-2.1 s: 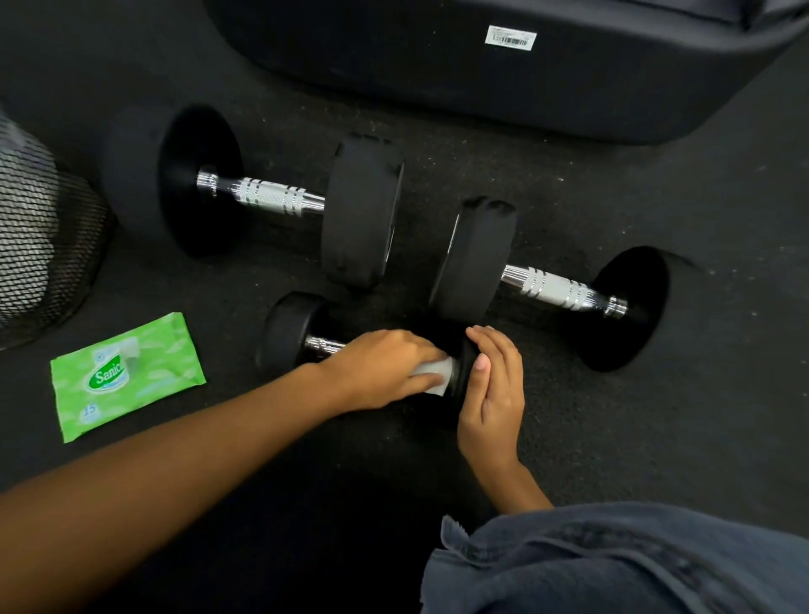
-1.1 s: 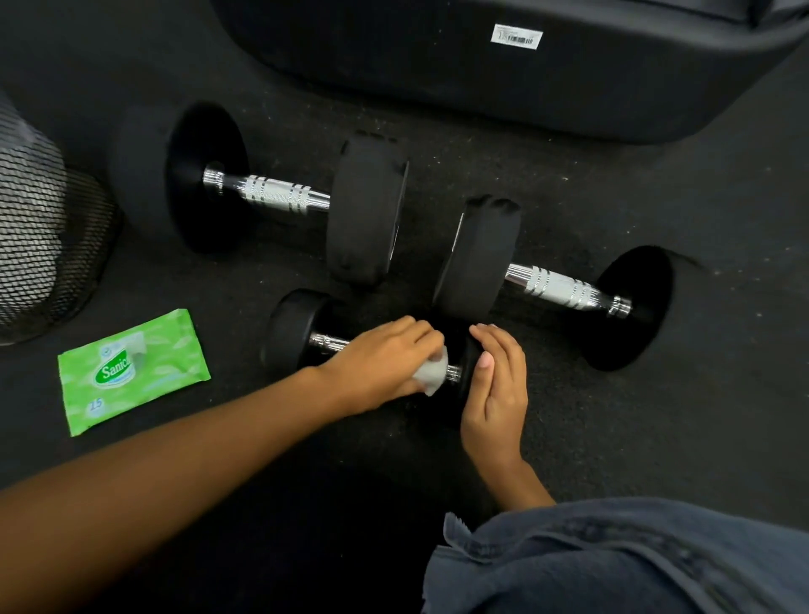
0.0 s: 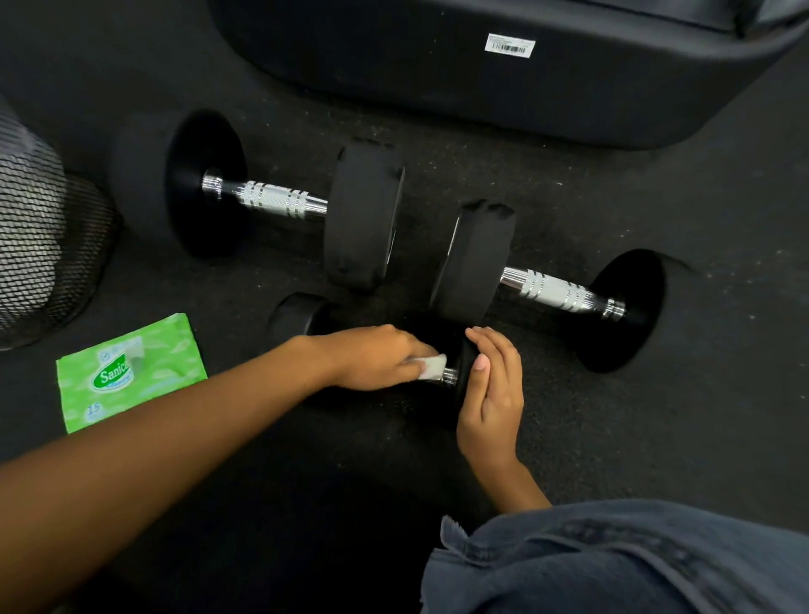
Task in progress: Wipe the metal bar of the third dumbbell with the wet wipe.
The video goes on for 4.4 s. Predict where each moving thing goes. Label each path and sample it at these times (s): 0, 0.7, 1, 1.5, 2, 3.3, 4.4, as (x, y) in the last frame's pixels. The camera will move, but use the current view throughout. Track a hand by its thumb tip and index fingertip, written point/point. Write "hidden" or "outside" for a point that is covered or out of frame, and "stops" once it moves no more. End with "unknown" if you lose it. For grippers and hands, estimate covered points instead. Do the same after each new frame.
white wet wipe: (431, 367) (445, 370) (442, 382) (441, 379) (441, 381) (435, 378) (412, 374)
left hand: (428, 368)/(434, 367) (448, 364)/(436, 369) (429, 397)/(437, 367) (443, 377)/(445, 364) (436, 383)/(438, 370) (440, 382)/(442, 358) (412, 378)/(417, 359)

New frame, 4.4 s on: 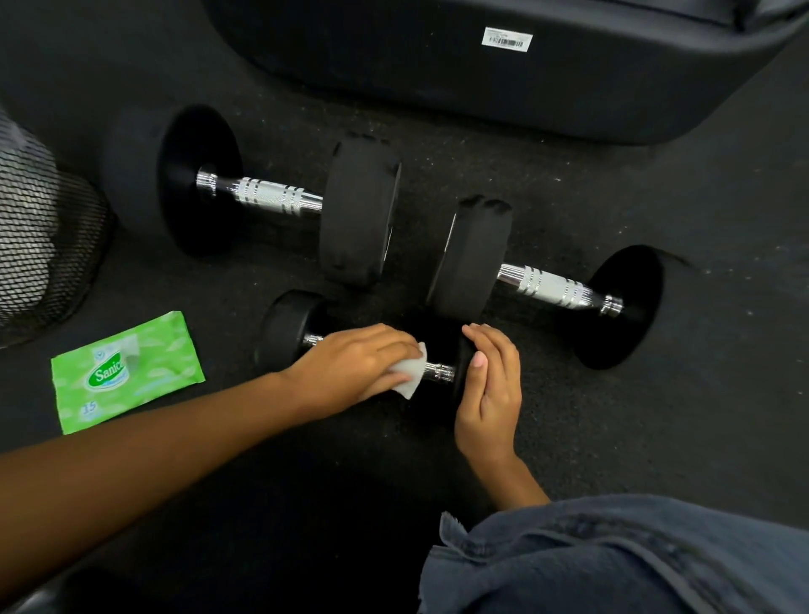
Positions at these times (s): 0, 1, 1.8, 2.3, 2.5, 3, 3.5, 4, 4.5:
white wet wipe: (410, 371) (424, 365) (438, 382) (438, 385) (413, 372) (414, 360) (420, 360) (437, 378) (421, 374)
left hand: (409, 375)/(414, 356) (429, 352)/(432, 346) (427, 389)/(437, 365) (426, 394)/(437, 373) (409, 379)/(415, 363) (411, 347)/(421, 339) (416, 346)/(423, 342) (424, 393)/(436, 365) (410, 386)/(422, 363)

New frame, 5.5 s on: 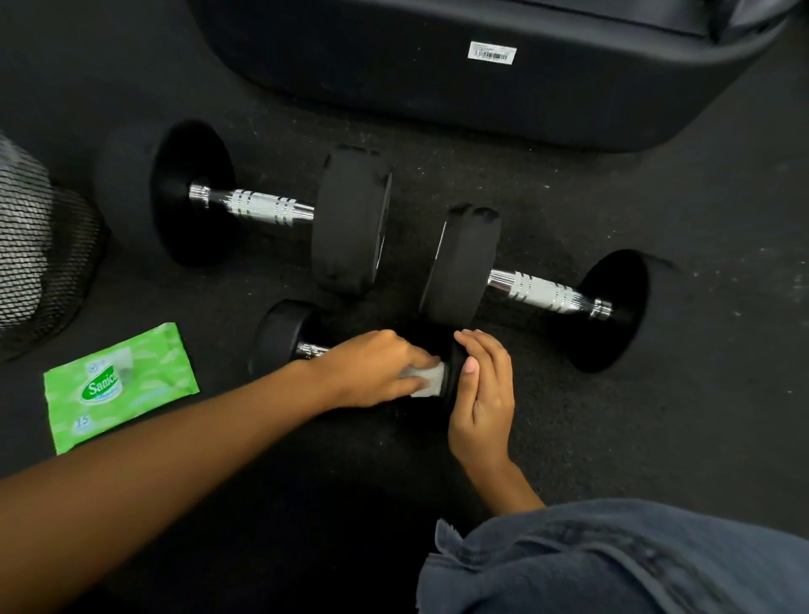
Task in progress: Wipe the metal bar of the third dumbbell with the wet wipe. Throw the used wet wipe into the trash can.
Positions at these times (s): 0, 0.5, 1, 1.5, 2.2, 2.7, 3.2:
white wet wipe: (427, 379) (427, 377) (423, 370) (410, 378) (267, 258) outside outside
left hand: (426, 381)/(442, 360) (428, 372)/(436, 367) (426, 368)/(430, 360) (407, 386)/(418, 363) (287, 265)/(277, 249) outside outside
right hand: (477, 356)/(461, 334) (476, 355)/(461, 332) (476, 354)/(460, 332) (476, 353)/(460, 330) (280, 266)/(286, 253) outside outside

